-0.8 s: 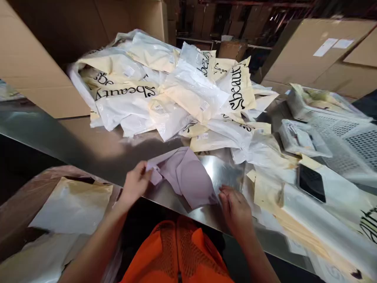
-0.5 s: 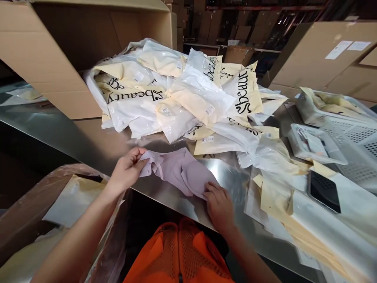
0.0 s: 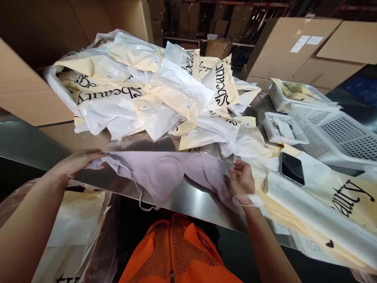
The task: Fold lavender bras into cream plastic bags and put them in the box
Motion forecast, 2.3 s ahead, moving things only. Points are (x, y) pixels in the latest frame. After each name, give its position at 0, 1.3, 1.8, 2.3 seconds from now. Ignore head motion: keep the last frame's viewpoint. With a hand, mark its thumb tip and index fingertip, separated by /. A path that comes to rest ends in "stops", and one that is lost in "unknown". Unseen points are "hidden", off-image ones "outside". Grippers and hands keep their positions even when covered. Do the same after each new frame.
lavender bra: (177, 175) (166, 155) (170, 162) (174, 171)
right hand: (231, 166)/(235, 163) (282, 156)/(270, 150) unknown

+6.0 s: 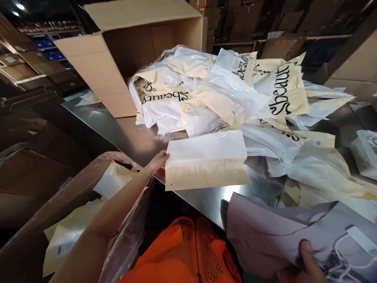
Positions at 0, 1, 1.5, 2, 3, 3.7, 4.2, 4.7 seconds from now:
lavender bra: hidden (347, 268) (235, 223) (236, 220) (215, 215) (217, 246) (213, 224) (209, 205)
cream plastic Sbeauty bag: (206, 160) (210, 154) (194, 178) (199, 182) (219, 165) (214, 181) (216, 188) (217, 179)
left hand: (171, 154)/(168, 157) (210, 169)/(208, 169) (215, 203)/(220, 204) (208, 215)/(213, 213) (198, 190)/(208, 170) (200, 212)/(218, 209) (201, 219)/(215, 218) (188, 200)/(216, 190)

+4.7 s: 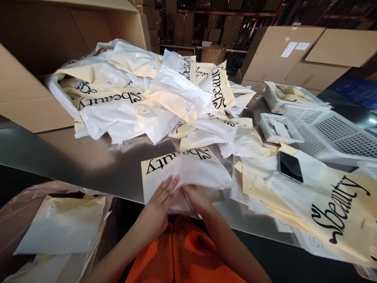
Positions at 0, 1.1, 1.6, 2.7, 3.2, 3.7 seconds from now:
lavender bra: (181, 203) (167, 192) (196, 188) (208, 190) (217, 195) (205, 206)
cream plastic Sbeauty bag: (184, 175) (178, 174) (198, 177) (199, 181) (213, 184) (205, 183)
left hand: (161, 207)/(184, 187) (155, 199)/(157, 189) (166, 197)/(168, 191) (187, 180)/(213, 171) (204, 177)/(211, 177) (202, 184)/(203, 184)
right hand: (182, 183)/(184, 174) (227, 184)/(221, 195) (262, 189)/(258, 194) (252, 194)/(244, 207) unknown

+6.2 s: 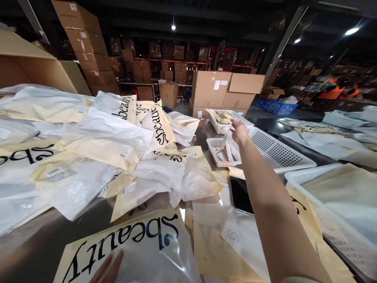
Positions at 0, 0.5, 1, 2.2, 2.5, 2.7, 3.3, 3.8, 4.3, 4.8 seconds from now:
white paper hang tag: (225, 139) (208, 142) (167, 228) (193, 221) (193, 221) (195, 224) (196, 225) (198, 223) (197, 225) (189, 255)
right hand: (225, 121)/(225, 123) (245, 99)/(247, 107) (176, 204)/(186, 201) (214, 188)/(222, 191) (212, 211)/(215, 204) (216, 222)/(212, 214) (218, 227)/(214, 220) (219, 225)/(214, 223) (218, 218)/(215, 210) (232, 270)/(233, 254)

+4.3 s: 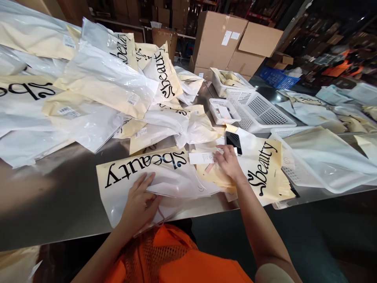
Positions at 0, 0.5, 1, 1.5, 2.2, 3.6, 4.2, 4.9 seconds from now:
cream plastic Sbeauty bag: (150, 184) (149, 184) (151, 180) (150, 178) (149, 178) (142, 188) (149, 185) (147, 182)
white paper hang tag: (201, 158) (203, 162) (197, 180) (196, 182) (196, 183) hidden hidden hidden
left hand: (159, 195)/(155, 206) (151, 193)/(156, 200) (150, 196)/(158, 199) (158, 196)/(160, 192) (157, 193)/(161, 190) (164, 219)/(155, 224) (159, 214)/(163, 213) (158, 209)/(163, 213)
right hand: (218, 152)/(216, 149) (234, 163)/(235, 157) (169, 201)/(165, 204) (166, 198)/(163, 199) (166, 196)/(164, 196) (172, 217)/(169, 222) (178, 213)/(167, 210) (177, 213)/(165, 212)

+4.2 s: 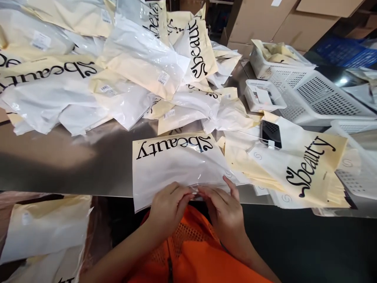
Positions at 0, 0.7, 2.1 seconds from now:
left hand: (189, 193)/(193, 193) (189, 189)/(193, 193) (172, 171)/(177, 169)
right hand: (208, 196)/(199, 191) (206, 196)/(196, 193) (161, 177)/(157, 174)

